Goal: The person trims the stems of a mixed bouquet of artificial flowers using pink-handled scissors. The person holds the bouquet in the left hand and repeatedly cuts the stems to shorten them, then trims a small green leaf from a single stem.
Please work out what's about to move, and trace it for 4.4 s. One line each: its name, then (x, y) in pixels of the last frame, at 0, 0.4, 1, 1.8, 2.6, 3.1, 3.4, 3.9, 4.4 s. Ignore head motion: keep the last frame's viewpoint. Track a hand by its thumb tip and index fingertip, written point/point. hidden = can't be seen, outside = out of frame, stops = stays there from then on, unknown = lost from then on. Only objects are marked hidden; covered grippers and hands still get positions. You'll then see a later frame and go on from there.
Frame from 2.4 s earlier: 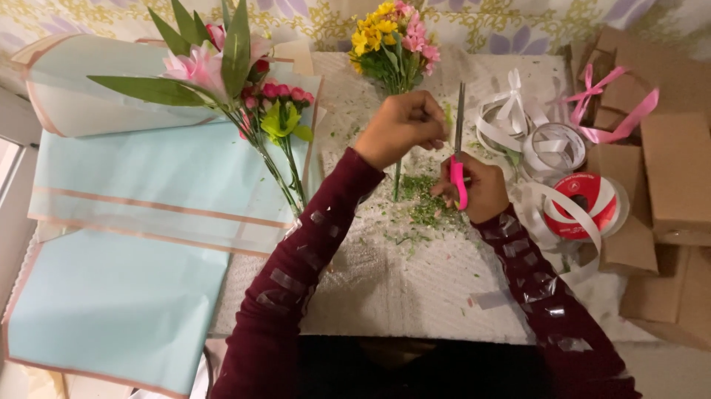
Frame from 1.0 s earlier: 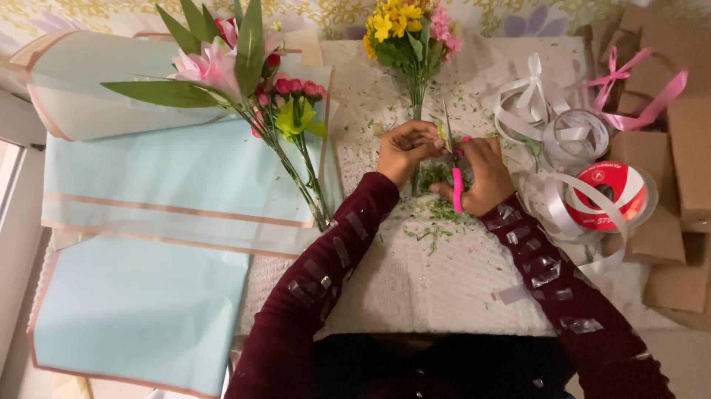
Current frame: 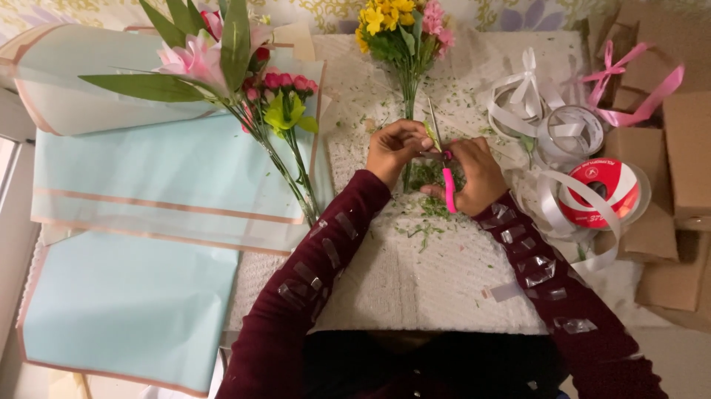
right hand: (421, 193)/(438, 154) (422, 190)/(440, 154) (427, 187)/(447, 160) (431, 184)/(450, 163) (426, 196)/(444, 163) (427, 202)/(449, 170) (429, 198)/(451, 173) (431, 195)/(449, 172) (431, 196)/(442, 176)

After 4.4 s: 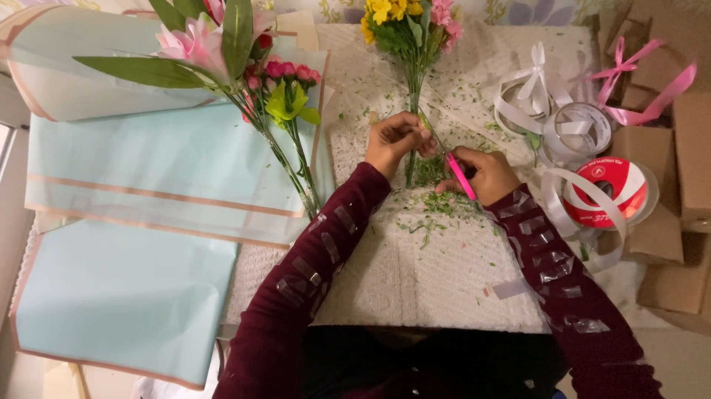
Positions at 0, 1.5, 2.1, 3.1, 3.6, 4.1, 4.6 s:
small green leaf: (425, 122) (431, 121) (429, 121) (428, 129) (423, 125) (437, 136) (432, 137)
left hand: (429, 131)/(428, 131) (435, 135)/(433, 136) (434, 134)/(432, 134) (432, 141)/(429, 139) (423, 135)/(421, 133) (435, 147)/(434, 134) (431, 145)/(434, 134)
right hand: (434, 192)/(446, 172) (432, 190)/(442, 171) (433, 192)/(442, 176) (431, 194)/(443, 177) (434, 185)/(444, 166) (433, 184)/(441, 153) (427, 182)/(443, 147)

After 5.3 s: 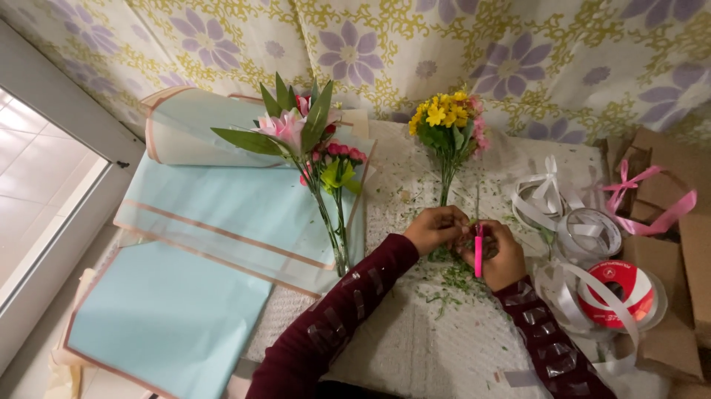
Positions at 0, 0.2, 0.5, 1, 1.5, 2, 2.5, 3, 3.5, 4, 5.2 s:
pink-handled scissors: (478, 228) (498, 220) (500, 218) (506, 219) (509, 219) (505, 220) (505, 220) (503, 219) (503, 219) (503, 218) (497, 220)
small green leaf: (467, 226) (471, 232) (475, 233) (476, 234) (478, 236) (480, 236) (481, 237) (480, 236) (478, 237) (480, 236) (474, 225)
left hand: (463, 230)/(468, 228) (466, 235)/(468, 235) (465, 238)/(469, 236) (468, 239)/(472, 238) (471, 238)/(475, 234) (472, 238)/(480, 233) (474, 240)/(478, 236) (473, 241)/(478, 236) (473, 241)/(477, 237) (473, 236)/(477, 231) (466, 239)/(471, 214)
right hand: (460, 248)/(476, 225) (474, 242)/(488, 222) (476, 239)/(489, 223) (481, 242)/(493, 222) (483, 236)/(495, 222) (485, 243)/(493, 226) (484, 241)/(492, 226) (486, 244)/(492, 227) (485, 240)/(490, 225) (489, 235)/(488, 232) (482, 232)/(485, 220)

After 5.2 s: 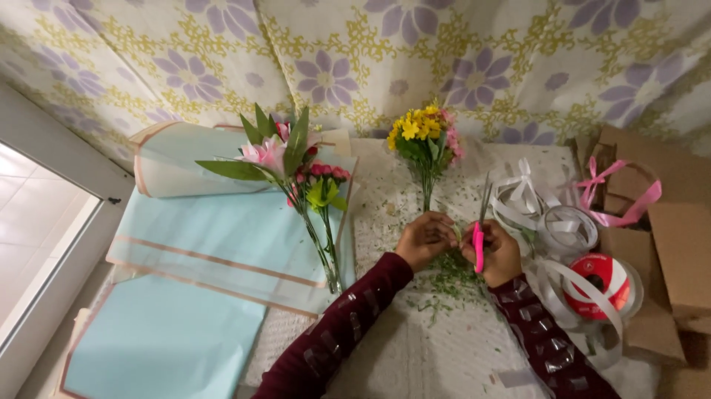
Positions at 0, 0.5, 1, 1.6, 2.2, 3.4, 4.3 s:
pink-handled scissors: (480, 224) (462, 250) (451, 240) (450, 238) (454, 237) stops
small green leaf: (458, 231) (446, 214) (442, 214) stops
left hand: (452, 245)/(454, 221) (446, 222)/(440, 210) (442, 224)/(437, 209) (441, 220)/(433, 210) (437, 219)/(430, 206) (446, 222)/(441, 211) (442, 222)/(439, 210)
right hand: (467, 237)/(468, 225) (434, 276)/(445, 242) (430, 266)/(452, 236) (429, 269)/(453, 241) (452, 258)/(456, 241) (434, 261)/(450, 238) (435, 259)/(452, 242)

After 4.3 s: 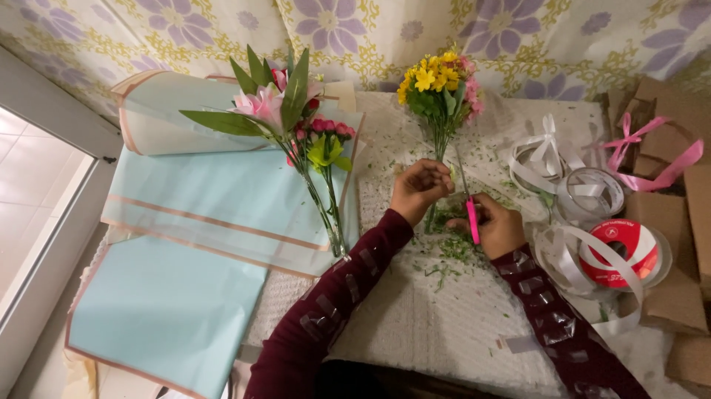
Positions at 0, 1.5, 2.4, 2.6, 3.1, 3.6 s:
pink-handled scissors: (468, 196) (464, 197) (463, 198) (478, 189) (494, 183) (494, 182)
small green leaf: (451, 173) (454, 185) (455, 189) (458, 199) hidden hidden
left hand: (453, 185)/(450, 172) (456, 196)/(458, 183) (452, 195)/(457, 190) (457, 203)/(461, 201) (466, 222)/(466, 215) (471, 213)/(473, 213)
right hand: (443, 224)/(462, 207) (441, 226)/(462, 206) (440, 228)/(460, 205) (459, 217)/(471, 191) (472, 207)/(487, 186) (479, 207)/(483, 194)

